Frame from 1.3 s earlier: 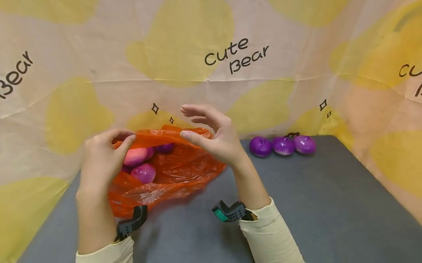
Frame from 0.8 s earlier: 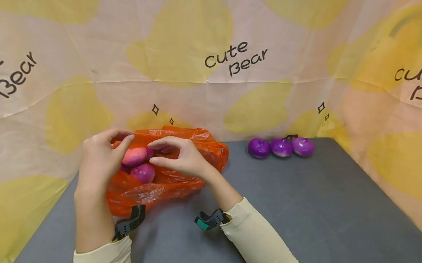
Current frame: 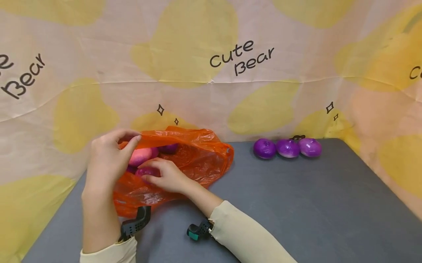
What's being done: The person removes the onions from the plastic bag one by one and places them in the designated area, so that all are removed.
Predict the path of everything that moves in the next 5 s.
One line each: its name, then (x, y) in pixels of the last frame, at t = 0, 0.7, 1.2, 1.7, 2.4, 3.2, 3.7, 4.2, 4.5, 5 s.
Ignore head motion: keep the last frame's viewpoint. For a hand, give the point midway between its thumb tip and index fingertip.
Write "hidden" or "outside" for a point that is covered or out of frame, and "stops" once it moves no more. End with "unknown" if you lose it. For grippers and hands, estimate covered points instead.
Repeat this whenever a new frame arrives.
light purple onion: (147, 174) (147, 174) (148, 175) (158, 170) (173, 164) (173, 166) (181, 171) (212, 162) (235, 152) (272, 136)
right hand: (138, 174) (139, 178) (143, 175) (152, 169) (169, 164) (168, 164) (174, 170) (208, 165) (232, 156) (271, 141)

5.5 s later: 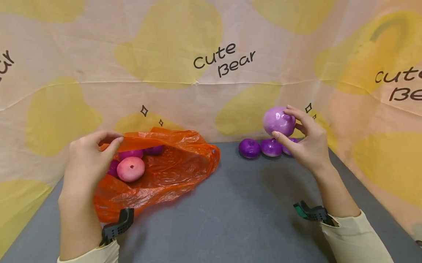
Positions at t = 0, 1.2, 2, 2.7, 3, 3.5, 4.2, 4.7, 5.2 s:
light purple onion: (279, 122) (312, 125) (311, 140) (310, 144) stops
right hand: (277, 125) (307, 121) (309, 135) (309, 139) (309, 138) (314, 128) (292, 113) (273, 105) (218, 95)

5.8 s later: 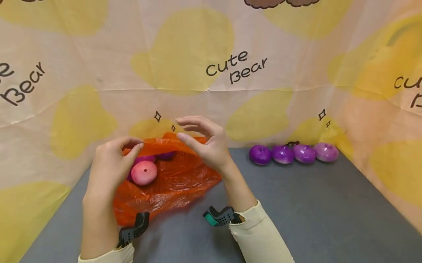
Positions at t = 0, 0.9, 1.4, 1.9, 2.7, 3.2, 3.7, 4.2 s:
purple onion with pink underside: (144, 172) (144, 173) (144, 173) (144, 172) (143, 174) (139, 181) (152, 176) (166, 170)
right hand: (177, 130) (140, 168) (134, 176) (135, 177) (140, 179) (133, 185) (143, 179) (157, 164)

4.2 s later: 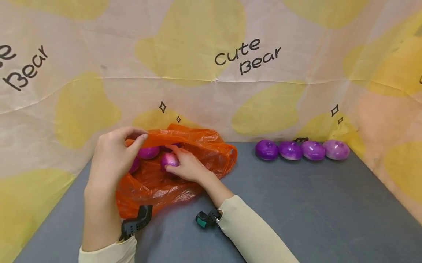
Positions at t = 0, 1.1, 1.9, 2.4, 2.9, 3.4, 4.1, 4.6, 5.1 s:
purple onion with pink underside: (171, 162) (178, 165) (177, 167) (173, 169) (211, 174) (265, 171) (274, 169) stops
right hand: (162, 157) (169, 163) (167, 166) (165, 168) (206, 173) (259, 169) (267, 165) stops

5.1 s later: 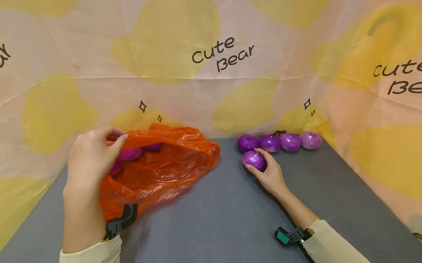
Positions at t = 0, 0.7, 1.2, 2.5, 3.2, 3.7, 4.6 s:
left hand: (123, 137) (123, 134) (116, 132) stops
right hand: (249, 158) (250, 157) (249, 157) (227, 149) (149, 167) (125, 166) (109, 173)

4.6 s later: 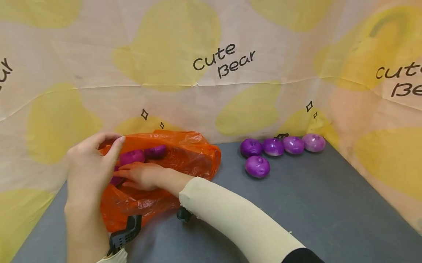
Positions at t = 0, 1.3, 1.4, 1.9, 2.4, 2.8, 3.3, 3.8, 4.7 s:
dark purple onion: (117, 177) hidden hidden (107, 171) (107, 178) (109, 179) (118, 183) (131, 192) (206, 186)
left hand: (119, 138) (113, 139) (112, 139) (103, 138) (102, 138) (104, 138) (107, 138) (112, 139) (109, 140)
right hand: (113, 182) (94, 194) (96, 195) (95, 200) (96, 182) (103, 182) (110, 184) (123, 194) (205, 192)

